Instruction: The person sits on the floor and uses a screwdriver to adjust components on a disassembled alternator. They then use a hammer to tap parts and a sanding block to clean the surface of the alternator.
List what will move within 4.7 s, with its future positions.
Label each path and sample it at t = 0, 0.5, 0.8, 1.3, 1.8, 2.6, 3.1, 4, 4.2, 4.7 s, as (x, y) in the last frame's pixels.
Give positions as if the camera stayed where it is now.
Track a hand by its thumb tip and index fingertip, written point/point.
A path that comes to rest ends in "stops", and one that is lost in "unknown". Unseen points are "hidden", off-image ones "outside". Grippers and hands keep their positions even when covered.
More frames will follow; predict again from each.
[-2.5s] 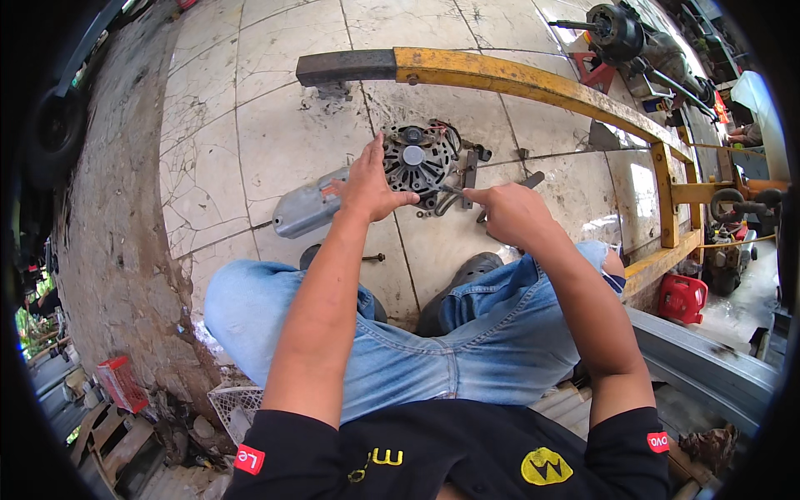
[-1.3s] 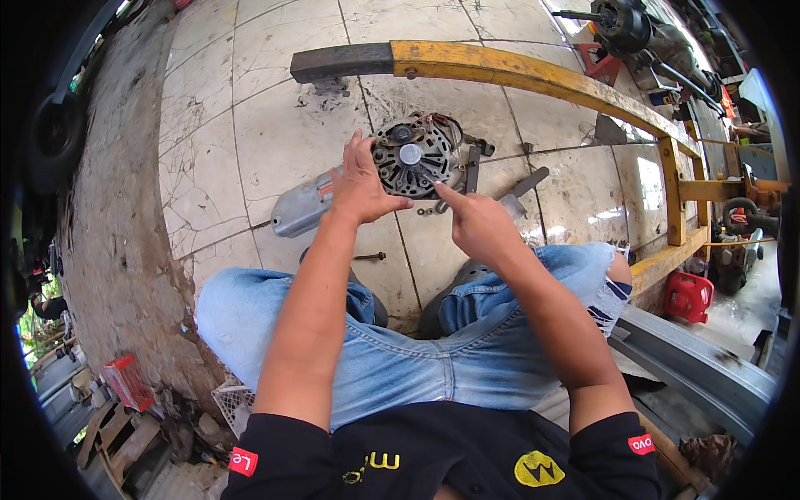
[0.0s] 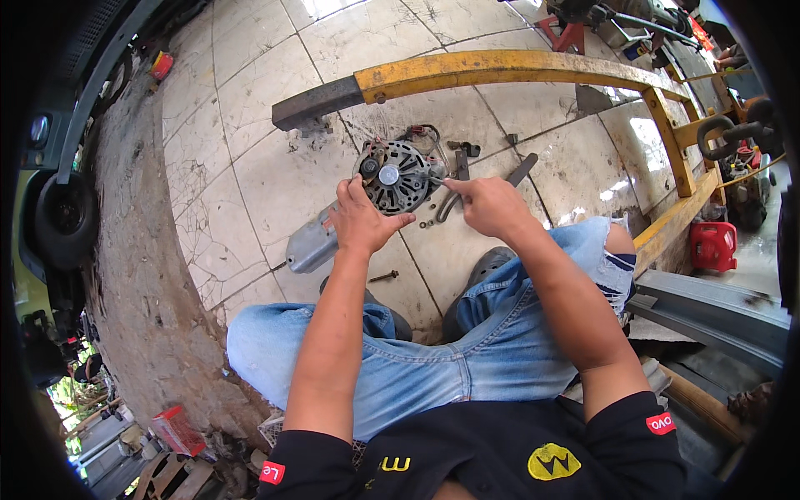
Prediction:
slim metal screwdriver shaft: (440, 181) (478, 149) (466, 188) (451, 230) stops
dark wire brush: (515, 176) (515, 176) (515, 176) (511, 170) (504, 183) (486, 184) (430, 183) (408, 187) (409, 188) (416, 189)
right hand: (465, 200)/(446, 182) (496, 171)/(484, 152) (477, 195)/(481, 182) (505, 188)/(503, 183) (527, 184)/(516, 169) (488, 192)/(489, 179) (465, 189)/(451, 151) (450, 194)/(433, 163) stops

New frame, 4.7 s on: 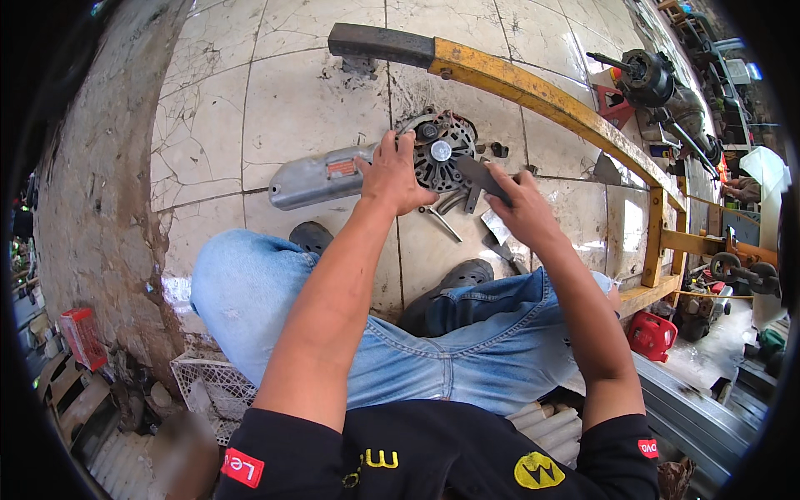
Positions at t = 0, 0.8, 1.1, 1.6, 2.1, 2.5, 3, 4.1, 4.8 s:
round vented alternator: (440, 152) (440, 152) (435, 154) (433, 156) (434, 153) (433, 153) (432, 153) (425, 153) (424, 157)
dark wire brush: (488, 181) (529, 185) (535, 189) (540, 154) (533, 163) (545, 166) (558, 165) (582, 184) (535, 214)
left hand: (432, 198)/(407, 136) (432, 198)/(405, 132) (426, 201)/(401, 134) (426, 203)/(401, 134) (424, 201)/(400, 132) (423, 199)/(400, 131) (420, 200)/(399, 131) (388, 187)/(407, 115) (406, 198)/(404, 113)
right hand: (487, 197)/(487, 162) (521, 204)/(524, 174) (521, 209)/(525, 186) (498, 195)/(496, 160) (487, 200)/(484, 164) (485, 196)/(485, 160) (495, 191)/(493, 157) (504, 178)/(512, 170) (485, 208)/(497, 211)

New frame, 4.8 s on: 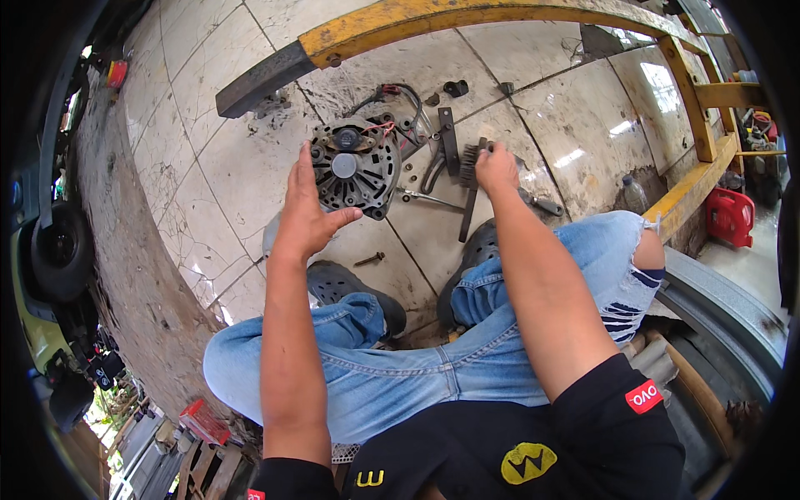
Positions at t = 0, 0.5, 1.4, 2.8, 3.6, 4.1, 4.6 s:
dark wire brush: (474, 186) (448, 193) stops
red sandpaper with white backing: (504, 165) (512, 159) (488, 92) (404, 191) (408, 161) (393, 159) (368, 158)
left hand: (360, 216)/(305, 142) (356, 218)/(310, 140) (361, 204)/(309, 137) (372, 185)/(370, 194) (388, 201)/(310, 145) (383, 201)/(312, 145) (380, 202)/(313, 147)
right hand: (478, 157)/(495, 151) (489, 161)/(492, 158) (512, 97)/(517, 77) (427, 206)/(403, 180) (412, 188)/(388, 152) (394, 192)/(382, 147) (370, 179)/(367, 151)

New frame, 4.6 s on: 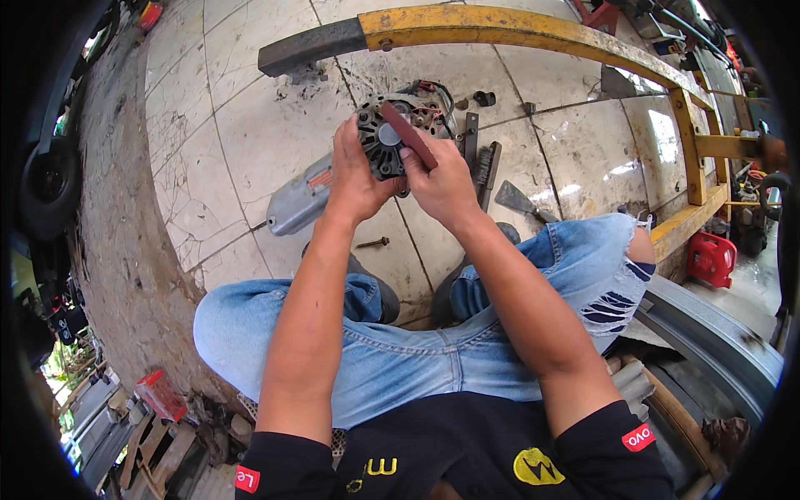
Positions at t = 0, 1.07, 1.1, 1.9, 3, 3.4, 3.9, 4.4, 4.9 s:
red sandpaper with white backing: (409, 135) (418, 131) (418, 129) (441, 150) (443, 144) (448, 145) (447, 138) (479, 139) (453, 145)
left hand: (402, 184)/(356, 115) (409, 190)/(358, 117) (408, 189)/(357, 117) (415, 186)/(355, 111) (417, 179)/(363, 112) stops
right hand: (406, 155)/(408, 130) (417, 152)/(414, 128) (418, 151)/(414, 129) (441, 168)/(425, 136) (439, 166)/(426, 132) (445, 167)/(427, 134) (447, 158)/(429, 129) (484, 164)/(472, 124) (455, 168)/(449, 127)

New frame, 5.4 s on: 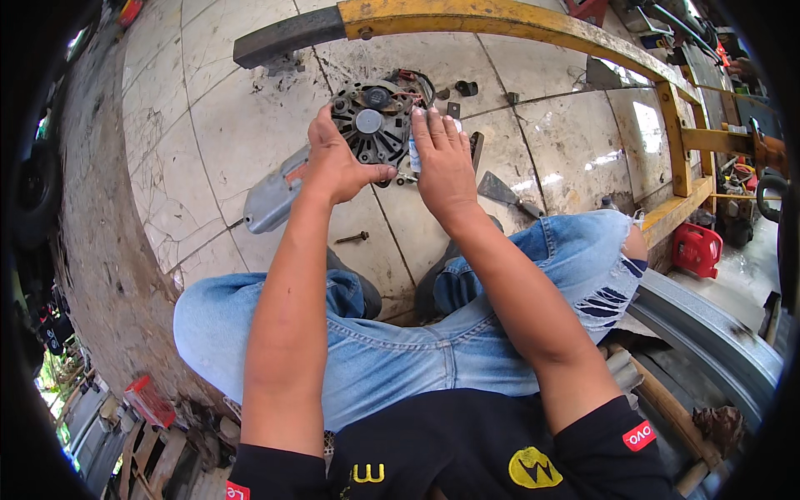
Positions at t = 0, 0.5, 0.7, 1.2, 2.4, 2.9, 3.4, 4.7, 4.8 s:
red sandpaper with white backing: (431, 141) (437, 152) (439, 137) (439, 152) (448, 134) (440, 136) (444, 116) (442, 109) (441, 127)
left hand: (391, 174)/(326, 103) (393, 173)/(332, 106) (397, 168)/(334, 103) (395, 167)/(336, 103) (399, 164)/(338, 105) stops
right hand: (425, 152)/(419, 113) (428, 164)/(418, 127) (431, 151)/(422, 114) (430, 160)/(421, 125) (460, 147)/(444, 111) (436, 159)/(421, 123) (436, 149)/(424, 116) (437, 141)/(424, 110) (437, 152)/(423, 121)

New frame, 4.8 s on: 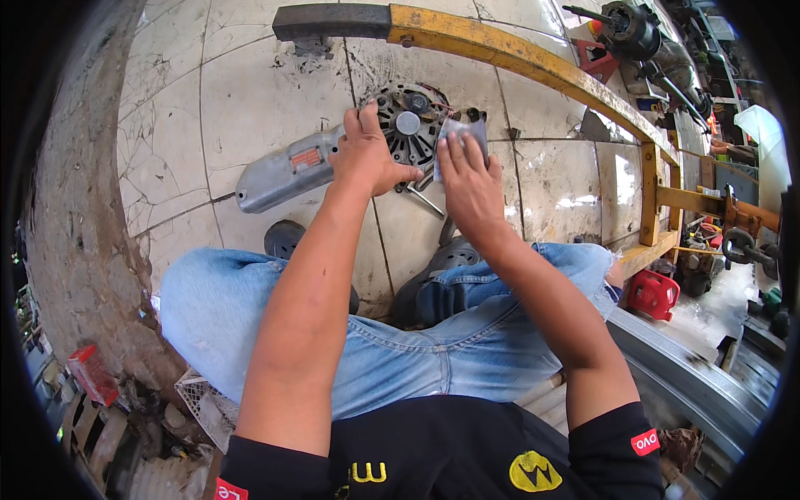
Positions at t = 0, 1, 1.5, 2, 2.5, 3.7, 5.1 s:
red sandpaper with white backing: (461, 145) (435, 169) (442, 156) (459, 157) (464, 150) (465, 143) (464, 129)
right hand: (452, 167)/(446, 135) (441, 157)/(446, 133) (441, 143)/(450, 136) (449, 147)/(456, 137) (449, 130)/(469, 136) (451, 124)/(470, 131) (451, 117)/(472, 124)

